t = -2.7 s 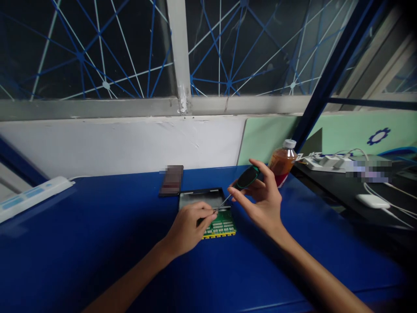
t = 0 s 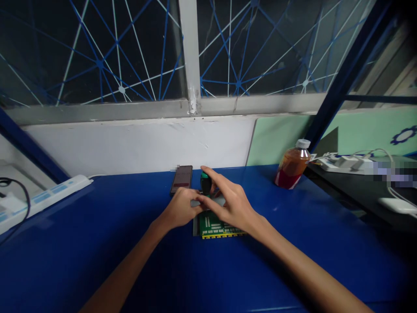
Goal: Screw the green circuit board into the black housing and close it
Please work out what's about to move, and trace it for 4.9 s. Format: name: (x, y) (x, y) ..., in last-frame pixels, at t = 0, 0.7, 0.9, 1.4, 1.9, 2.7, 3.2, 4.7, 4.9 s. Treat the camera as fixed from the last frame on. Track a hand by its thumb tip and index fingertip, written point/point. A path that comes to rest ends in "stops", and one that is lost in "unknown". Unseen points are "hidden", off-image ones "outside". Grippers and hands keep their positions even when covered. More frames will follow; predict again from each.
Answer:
left hand: (207, 204)/(205, 210) (208, 204)/(209, 208) (210, 204)/(214, 207) (207, 204)/(210, 208) (206, 204)/(210, 208) (208, 204)/(207, 211) stops

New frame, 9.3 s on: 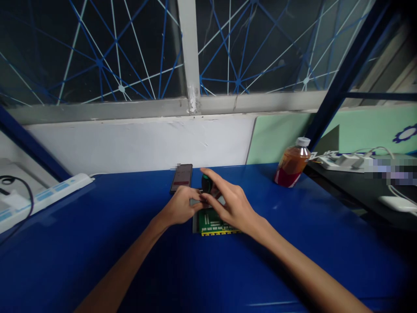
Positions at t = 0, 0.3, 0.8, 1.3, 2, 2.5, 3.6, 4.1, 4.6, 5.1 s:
green and black screwdriver: (207, 185) (206, 187) (259, 181) (256, 187) (257, 183) stops
green circuit board on black base plate: (218, 223) (217, 223) (224, 220) (224, 220) (218, 205) (216, 207) (213, 205) stops
left hand: (207, 203)/(211, 209) (208, 204)/(209, 211) (219, 247)/(221, 210) (218, 239)/(220, 215) (214, 206)/(213, 207) (192, 215)/(190, 214) (191, 217)/(191, 195) (198, 225)/(198, 199) (196, 221)/(196, 199) (196, 219)/(196, 198)
right hand: (209, 195)/(204, 171) (207, 196)/(203, 172) (252, 179)/(252, 163) (251, 189)/(249, 177) (237, 207)/(240, 206) (237, 210)/(246, 214) (231, 217)/(235, 193) stops

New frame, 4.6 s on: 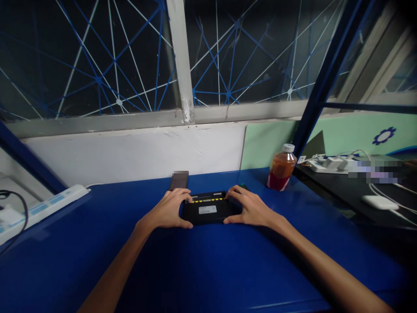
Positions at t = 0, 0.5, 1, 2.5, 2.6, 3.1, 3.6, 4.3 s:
left hand: (192, 228)/(191, 206) (191, 226)/(191, 205) (191, 225)/(191, 204) (191, 226)/(191, 205) (191, 225)/(191, 205) (192, 225)/(192, 203) (181, 227)/(189, 205) (181, 225)/(187, 205)
right hand: (225, 222)/(227, 199) (225, 221)/(226, 199) (225, 221)/(224, 198) (227, 220)/(225, 198) (226, 220)/(225, 197) (226, 220)/(224, 196) (222, 239)/(225, 207) (223, 233)/(224, 203)

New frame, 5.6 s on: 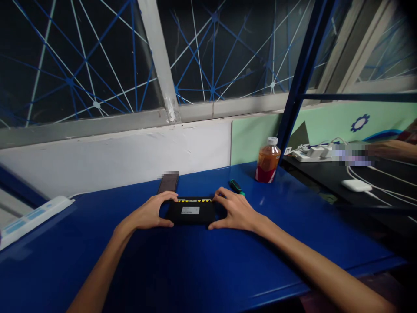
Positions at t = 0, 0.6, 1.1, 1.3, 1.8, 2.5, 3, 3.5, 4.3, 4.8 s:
green circuit board on black base plate: (192, 212) (194, 212) (197, 213) stops
left hand: (171, 225)/(178, 203) (175, 226)/(180, 205) (179, 230)/(183, 206) (180, 231)/(184, 207) (181, 232)/(185, 206) (184, 231)/(187, 206) (186, 229)/(188, 206) (186, 228)/(188, 205) (187, 229)/(192, 205) (188, 227)/(193, 205)
right hand: (210, 230)/(213, 201) (214, 226)/(215, 200) stops

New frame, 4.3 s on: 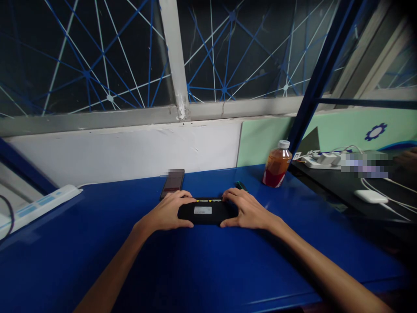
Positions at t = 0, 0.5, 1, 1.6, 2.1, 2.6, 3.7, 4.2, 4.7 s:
black housing shell: (206, 199) (207, 198) (208, 198) (208, 198) (208, 198) (208, 199) (209, 200) (209, 199) (208, 221)
left hand: (193, 227)/(198, 203) (194, 225)/(199, 203) (197, 224)/(200, 202) (198, 220)/(200, 202) (198, 222)/(199, 202) stops

